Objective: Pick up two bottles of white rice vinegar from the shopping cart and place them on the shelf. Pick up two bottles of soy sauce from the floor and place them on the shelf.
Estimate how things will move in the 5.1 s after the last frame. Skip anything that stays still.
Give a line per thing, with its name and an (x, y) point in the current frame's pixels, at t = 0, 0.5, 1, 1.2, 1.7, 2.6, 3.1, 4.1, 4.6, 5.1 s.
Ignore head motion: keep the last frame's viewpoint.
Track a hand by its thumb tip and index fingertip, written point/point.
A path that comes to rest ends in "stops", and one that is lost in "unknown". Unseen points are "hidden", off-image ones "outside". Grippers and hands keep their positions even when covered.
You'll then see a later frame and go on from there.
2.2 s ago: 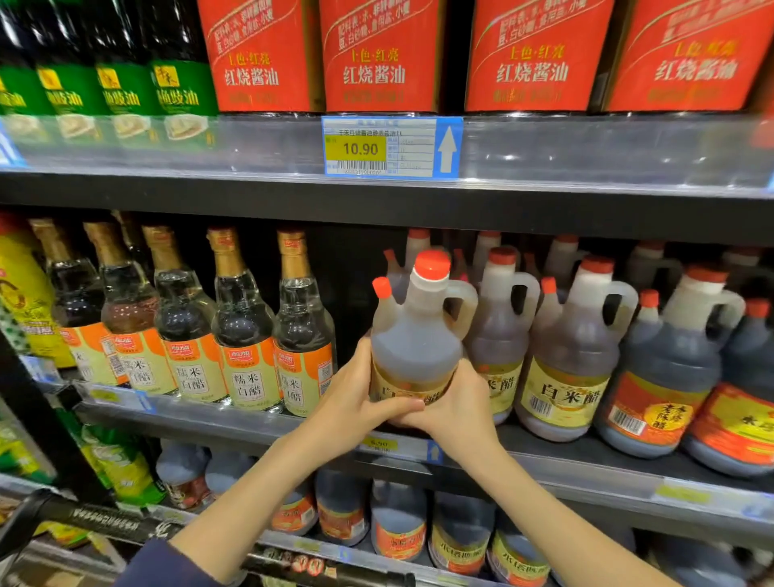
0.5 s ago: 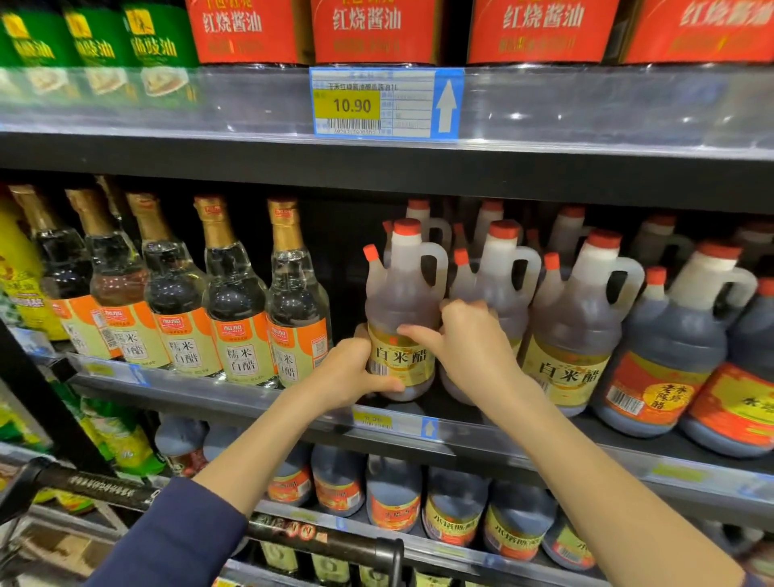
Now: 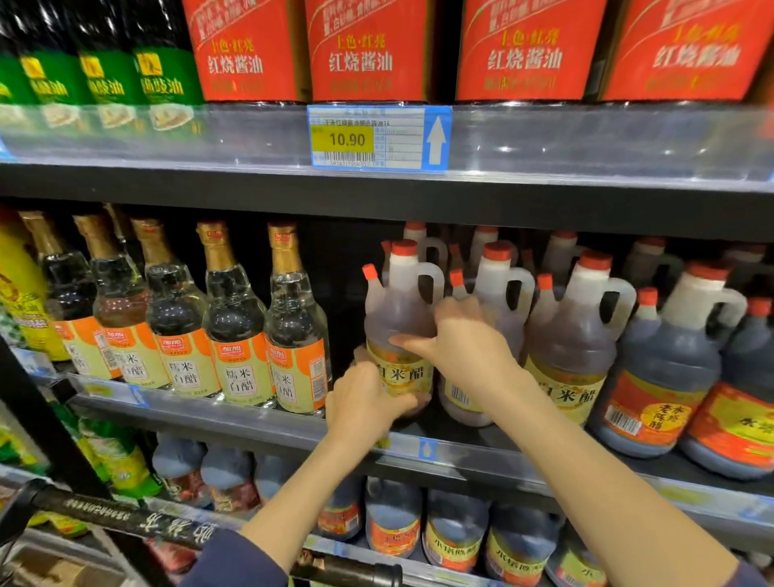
white rice vinegar jug with pale yellow label: (400, 333) (402, 334) (403, 333) (405, 338) (416, 358) (416, 358) hidden hidden hidden hidden
left hand: (426, 387)/(376, 358) (423, 390)/(379, 354) (425, 393)/(383, 367) (430, 408)/(392, 363) (424, 512)/(403, 441) outside outside unknown
right hand: (388, 330)/(426, 316) (392, 333)/(419, 315) (401, 334)/(427, 316) (409, 367)/(437, 352) (533, 551)/(516, 451) outside unknown

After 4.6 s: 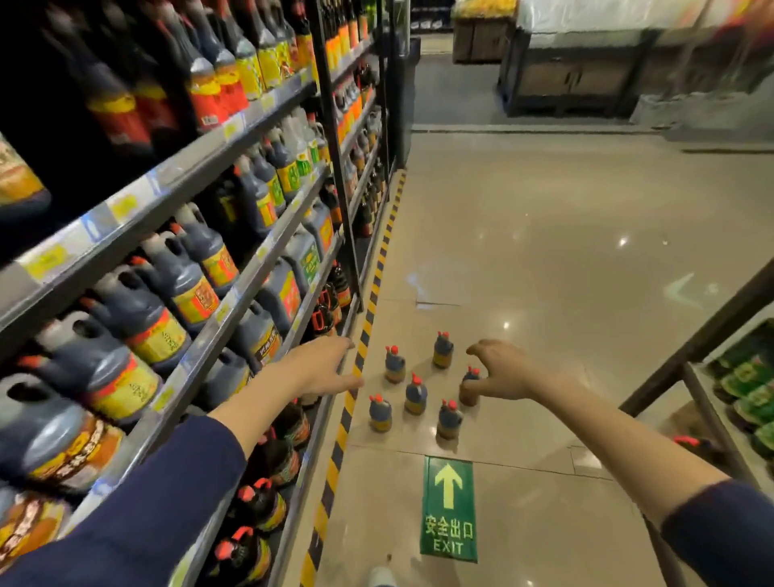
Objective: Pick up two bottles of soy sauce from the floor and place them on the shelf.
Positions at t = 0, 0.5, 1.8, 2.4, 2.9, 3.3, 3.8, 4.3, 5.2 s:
soy sauce jug with yellow and orange label: (380, 414) (380, 414) (380, 414) (380, 414) (380, 410) (380, 407) (367, 401) (363, 396) (362, 361)
soy sauce jug with green checkered food-picture label: (416, 395) (416, 395) (416, 395) (416, 395) (416, 395) (416, 395) (416, 395) (417, 391) (414, 357)
left hand: (369, 378)/(356, 335) (362, 326)/(358, 300) (373, 378)/(370, 364) (381, 410)/(374, 392) (388, 419)/(373, 398) (391, 415)/(378, 403) (372, 392)/(361, 397) (367, 388)/(359, 390) (368, 352)/(359, 355)
right hand: (458, 381)/(469, 355) (428, 324)/(443, 310) (406, 353)/(418, 343) (408, 390)/(415, 374) (407, 398)/(418, 376) (406, 403)/(422, 381) (403, 401)/(425, 387) (404, 397)/(421, 389) (403, 350)/(417, 355)

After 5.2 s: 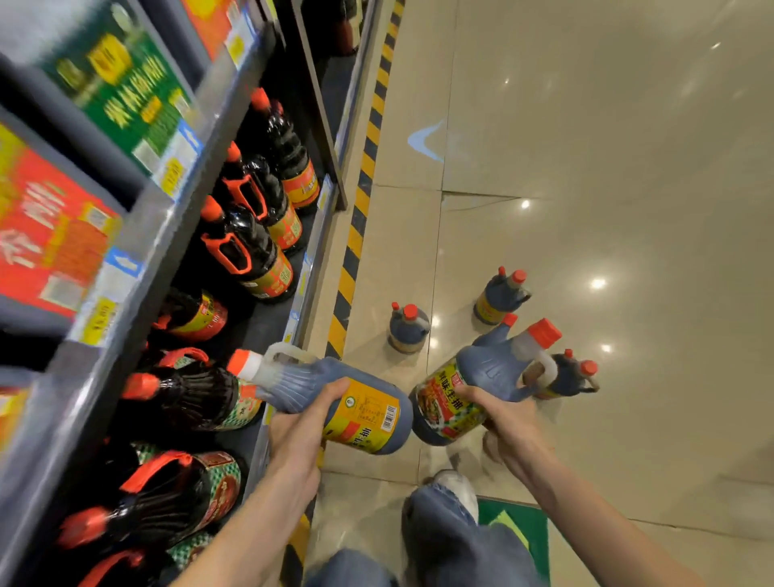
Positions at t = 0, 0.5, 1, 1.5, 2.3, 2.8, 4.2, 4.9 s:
soy sauce jug with green checkered food-picture label: (478, 385) outside hidden hidden hidden hidden hidden hidden
right hand: (454, 387)/(477, 363) outside/(614, 36) unknown

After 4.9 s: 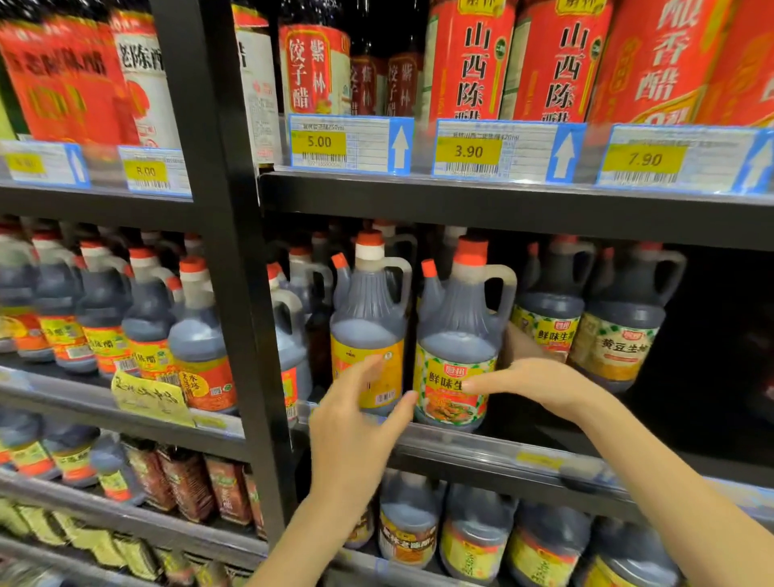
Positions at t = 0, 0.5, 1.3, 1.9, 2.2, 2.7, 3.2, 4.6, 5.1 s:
soy sauce jug with green checkered food-picture label: (457, 346) (455, 345) (447, 340) (444, 338) (441, 340) (443, 341) (446, 347) hidden hidden
left hand: (416, 393)/(382, 352) (385, 394)/(336, 340) (402, 389)/(327, 336) (391, 384)/(330, 335) (389, 386)/(327, 336) (390, 388)/(321, 329) (404, 472)/(363, 381) outside outside
right hand: (454, 392)/(460, 317) (441, 423)/(466, 366) (434, 416)/(457, 352) (432, 413)/(451, 347) (432, 416)/(457, 346) (430, 413)/(461, 359) (476, 484)/(503, 395) unknown

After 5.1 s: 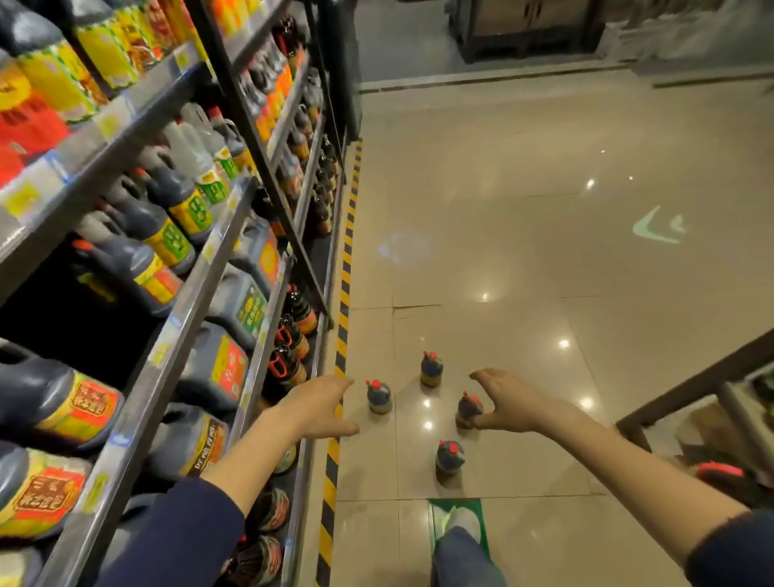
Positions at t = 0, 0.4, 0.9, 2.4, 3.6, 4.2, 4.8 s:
soy sauce jug with cream soybean label: (450, 456) (450, 456) (450, 456) (452, 455) (419, 431) (424, 414) (408, 351)
dark soy sauce jug with red label: (468, 410) (468, 410) (468, 410) (468, 410) (470, 408) (486, 425) (485, 350)
left hand: (362, 425)/(356, 369) (403, 387)/(398, 350) (413, 400)/(413, 374) (447, 473)/(457, 437) (427, 441)/(419, 426) (430, 419)/(423, 407) (416, 351)/(405, 345)
right hand: (463, 419)/(470, 378) (496, 399)/(503, 365) (477, 428)/(495, 403) (469, 471)/(481, 446) (456, 416)/(473, 404) (479, 424)/(493, 423) (478, 353)/(491, 344)

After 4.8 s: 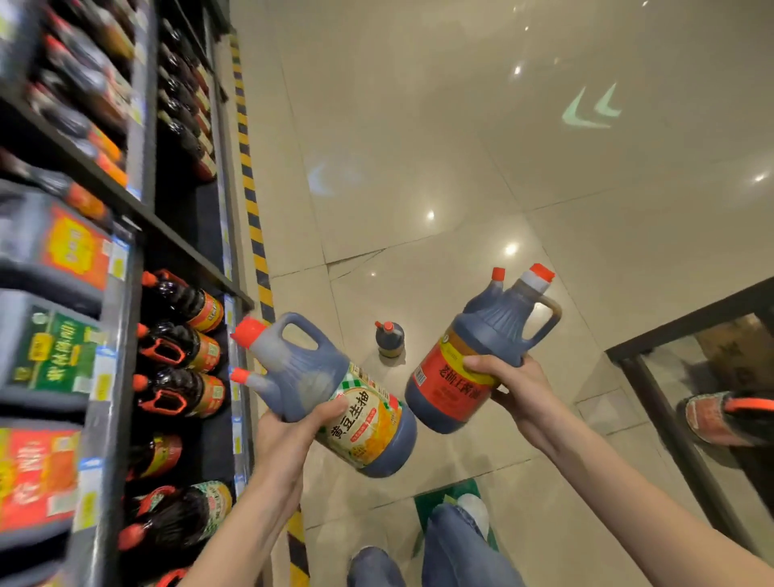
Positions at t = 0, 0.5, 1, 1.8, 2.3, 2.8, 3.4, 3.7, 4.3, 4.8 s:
soy sauce jug with cream soybean label: (333, 402) outside hidden hidden hidden hidden hidden hidden hidden hidden
right hand: (463, 361)/(479, 335) (38, 373)/(269, 220) unknown

